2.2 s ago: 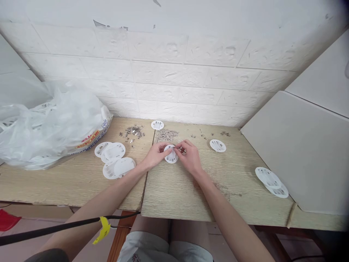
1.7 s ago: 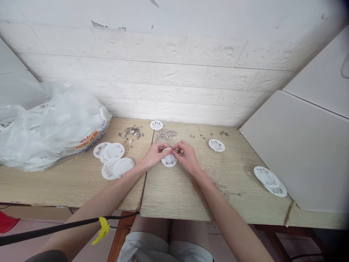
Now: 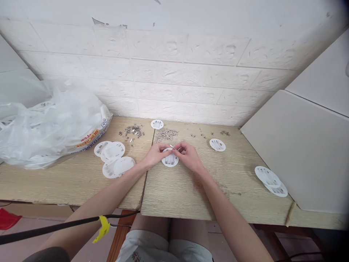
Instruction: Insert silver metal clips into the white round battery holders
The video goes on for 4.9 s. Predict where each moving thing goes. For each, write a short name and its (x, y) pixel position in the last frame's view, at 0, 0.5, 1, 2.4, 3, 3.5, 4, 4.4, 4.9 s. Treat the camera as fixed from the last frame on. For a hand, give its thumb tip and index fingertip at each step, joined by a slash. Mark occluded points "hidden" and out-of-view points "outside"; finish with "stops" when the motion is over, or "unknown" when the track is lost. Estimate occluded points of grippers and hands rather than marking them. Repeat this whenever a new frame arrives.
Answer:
white round battery holder: (170, 157) (170, 155) (170, 156) (171, 156) (171, 158) (170, 156) (174, 147) (171, 146) (174, 150)
small thin screwdriver: (177, 150) (180, 150) (181, 149) (179, 150) (181, 152) (183, 152) (188, 152) (186, 147) (182, 148)
left hand: (175, 151)/(174, 151) (172, 147)/(175, 148) (174, 149)/(174, 149) (175, 149)/(175, 150) (176, 152)/(175, 152) (175, 151)/(176, 149) (172, 144)/(176, 139) (170, 140)/(175, 139) (178, 152)/(176, 141)
right hand: (174, 151)/(174, 151) (174, 148)/(174, 149) (174, 149)/(175, 150) (173, 149)/(176, 150) (172, 152)/(177, 150) (174, 150)/(178, 149) (180, 144)/(182, 144) (178, 144)/(178, 145) (176, 147)/(177, 150)

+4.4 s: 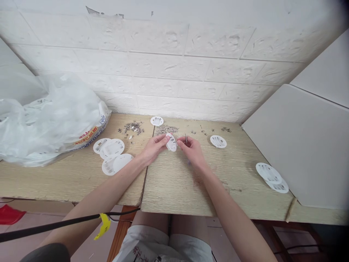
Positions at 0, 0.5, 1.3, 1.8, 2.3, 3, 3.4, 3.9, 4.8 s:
white round battery holder: (171, 143) (174, 147) (170, 142) (170, 148) (169, 146) (167, 147) (166, 147) (167, 147) (170, 149)
small thin screwdriver: (187, 143) (183, 145) (184, 145) hidden hidden hidden hidden (180, 147) (180, 141)
left hand: (170, 137)/(175, 136) (178, 149)/(176, 138) (175, 147)/(171, 134) (172, 142)/(168, 141) (169, 139)/(169, 136) (167, 137)/(170, 140) (165, 135)/(170, 139) (167, 140)/(168, 138) (175, 144)/(172, 139)
right hand: (178, 141)/(178, 142) (176, 144)/(177, 146) (176, 144)/(177, 148) (172, 149)/(175, 155) (174, 148)/(176, 155) (169, 148)/(173, 157) (171, 148)/(173, 156) (174, 146)/(172, 148) (174, 144)/(174, 142)

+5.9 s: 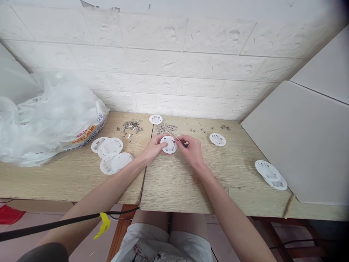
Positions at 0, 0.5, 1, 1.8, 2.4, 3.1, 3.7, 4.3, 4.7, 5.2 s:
white round battery holder: (168, 145) (170, 145) (172, 148) (171, 149) (171, 148) (172, 151) (170, 151) (169, 151) (170, 153) (175, 142)
left hand: (171, 144)/(173, 136) (173, 143)/(174, 139) (176, 143)/(178, 142) (175, 142)/(175, 143) (173, 140)/(175, 142) (174, 142)/(176, 145) (173, 143)/(175, 145) (172, 144)/(173, 146) (173, 146)/(175, 146) (173, 141)/(175, 137)
right hand: (178, 141)/(174, 141) (179, 141)/(177, 142) (176, 141)/(175, 142) (173, 143)/(174, 143) (175, 142)/(174, 143) (175, 144)/(176, 144) (172, 144)/(176, 143) (171, 144)/(174, 143) (173, 146)/(176, 144) (178, 140)/(183, 139)

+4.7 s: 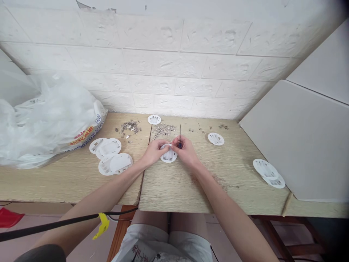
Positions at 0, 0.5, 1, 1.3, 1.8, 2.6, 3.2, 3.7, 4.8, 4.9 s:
white round battery holder: (168, 153) (173, 142) (165, 138) stops
left hand: (172, 146)/(173, 146) (171, 141)/(173, 137) (163, 132)/(168, 134) (164, 133)/(168, 136) (166, 134)/(170, 135) (169, 139)/(169, 138) (169, 138)/(168, 140) (165, 135)/(165, 137) stops
right hand: (171, 146)/(174, 144) (176, 140)/(182, 139) (176, 140)/(172, 140) (178, 141)/(174, 143) (178, 142)/(175, 144) stops

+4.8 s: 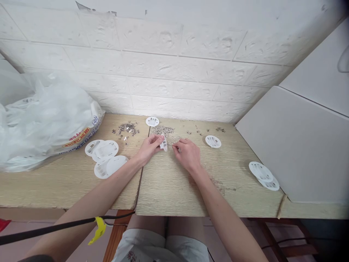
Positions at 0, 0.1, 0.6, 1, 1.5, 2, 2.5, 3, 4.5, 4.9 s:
left hand: (164, 136)/(164, 140) (164, 136)/(164, 140) (161, 134)/(164, 138) (162, 134)/(165, 138) (162, 134)/(164, 139) (161, 133)/(165, 140) (165, 137)/(167, 140) (169, 140)/(168, 141) (165, 139)/(167, 136) (168, 143)/(169, 138)

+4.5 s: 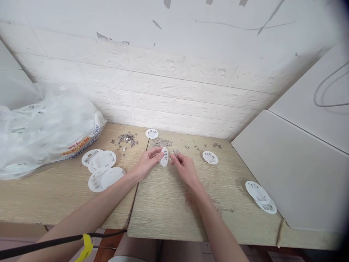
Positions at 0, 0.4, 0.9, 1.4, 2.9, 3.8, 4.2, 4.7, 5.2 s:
white round battery holder: (164, 156) (166, 159) (167, 158) (162, 158) (163, 175) (163, 176) (163, 177) (185, 170) (233, 182)
small thin screwdriver: (177, 157) (178, 160) (179, 154) (171, 165) (171, 163) (171, 163) (171, 169) (199, 175) (250, 187)
left hand: (163, 153)/(166, 150) (166, 157)/(167, 152) (167, 157)/(168, 151) (164, 159)/(163, 157) (164, 169)/(163, 169) (163, 169)/(162, 168) (164, 170)/(163, 169) (165, 162)/(163, 162) (165, 165)/(164, 167)
right hand: (172, 155)/(171, 164) (169, 157)/(169, 161) (173, 154)/(174, 157) (169, 162)/(164, 161) (168, 171)/(170, 171) (168, 172)/(170, 170) (166, 172)/(168, 169) (190, 175)/(193, 172) (245, 186)/(246, 187)

